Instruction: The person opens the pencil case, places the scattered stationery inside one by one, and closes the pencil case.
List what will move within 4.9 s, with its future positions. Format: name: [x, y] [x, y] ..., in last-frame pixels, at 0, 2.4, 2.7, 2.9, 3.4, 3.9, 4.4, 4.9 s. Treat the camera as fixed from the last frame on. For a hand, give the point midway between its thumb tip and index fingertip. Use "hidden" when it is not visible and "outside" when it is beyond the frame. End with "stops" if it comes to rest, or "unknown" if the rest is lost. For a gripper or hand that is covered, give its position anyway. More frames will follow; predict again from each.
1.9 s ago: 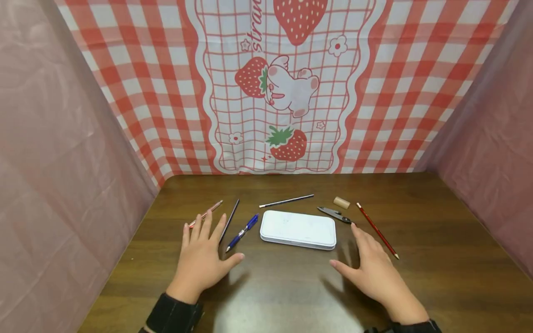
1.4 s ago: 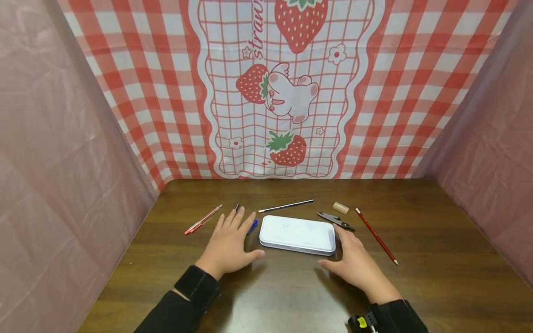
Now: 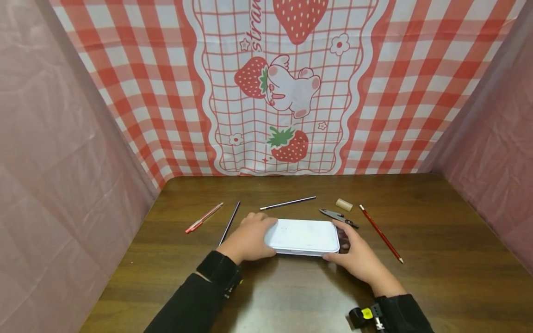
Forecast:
white plastic pencil case: [301, 237] [299, 252] [298, 252] [298, 251] [307, 248] [304, 249] [300, 251] [296, 254]
left hand: [281, 234] [329, 262] [330, 258] [330, 255] [310, 245] [283, 239] [281, 238] [276, 235]
right hand: [332, 236] [328, 257] [327, 255] stops

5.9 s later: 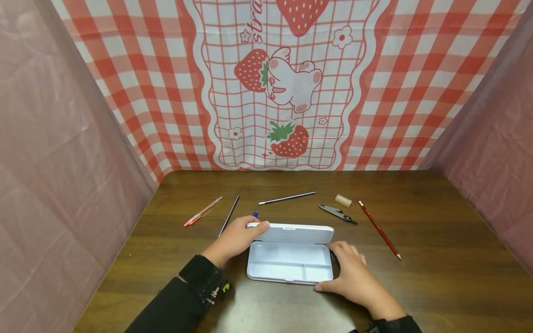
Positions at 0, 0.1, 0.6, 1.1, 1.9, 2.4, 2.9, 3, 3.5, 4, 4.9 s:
left hand: [270, 225] [268, 221] [264, 210] [266, 216] [267, 215] [264, 212] [253, 211] [252, 211] [235, 215] [227, 224] [206, 203]

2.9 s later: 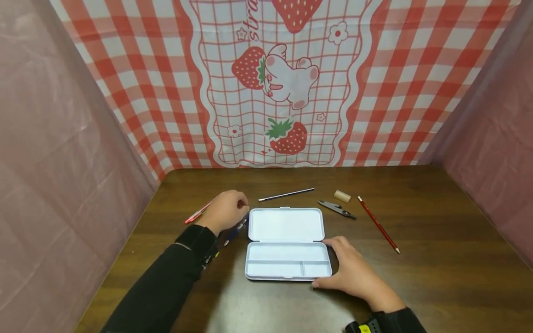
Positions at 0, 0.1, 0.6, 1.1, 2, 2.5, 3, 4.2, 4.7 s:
red translucent pen: [201, 211] [201, 211] [201, 211] [201, 211] [201, 211] [203, 208] [206, 209] [248, 209] [272, 235]
left hand: [253, 208] [251, 208] [234, 212] [227, 221] [207, 200] [210, 212] [209, 212] [251, 212] [275, 238]

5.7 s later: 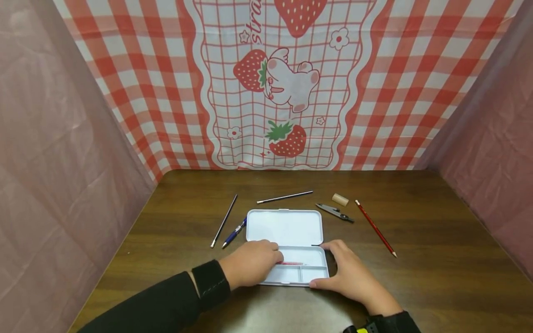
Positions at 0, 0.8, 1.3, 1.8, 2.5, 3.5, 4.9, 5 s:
left hand: [282, 264] [279, 264] [272, 250] [246, 225] [229, 218] [227, 223] [225, 219] [225, 218]

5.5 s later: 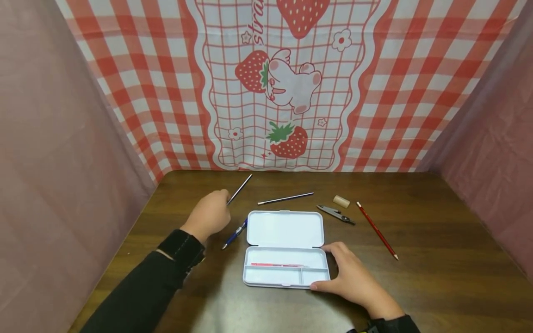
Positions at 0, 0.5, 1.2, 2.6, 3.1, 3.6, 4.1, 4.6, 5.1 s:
dark pencil with white tip: [230, 201] [250, 212] [284, 247] [287, 264] stops
left hand: [232, 206] [253, 216] [279, 252] [286, 265] [267, 252] [250, 222] [244, 227] [243, 234] [239, 232]

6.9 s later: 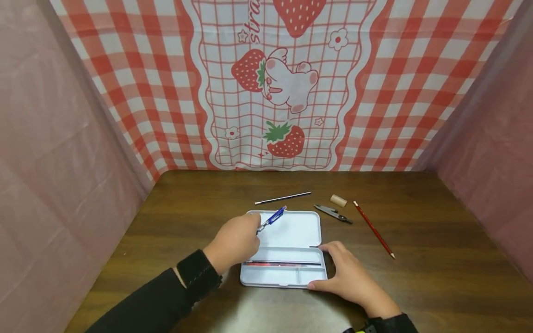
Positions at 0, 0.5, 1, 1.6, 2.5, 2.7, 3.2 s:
blue click pen: [266, 224] [280, 244] [284, 253] [284, 259] [281, 255] stops
left hand: [263, 233] [276, 250] [279, 256] [280, 259] [261, 221] [257, 211] [256, 191]

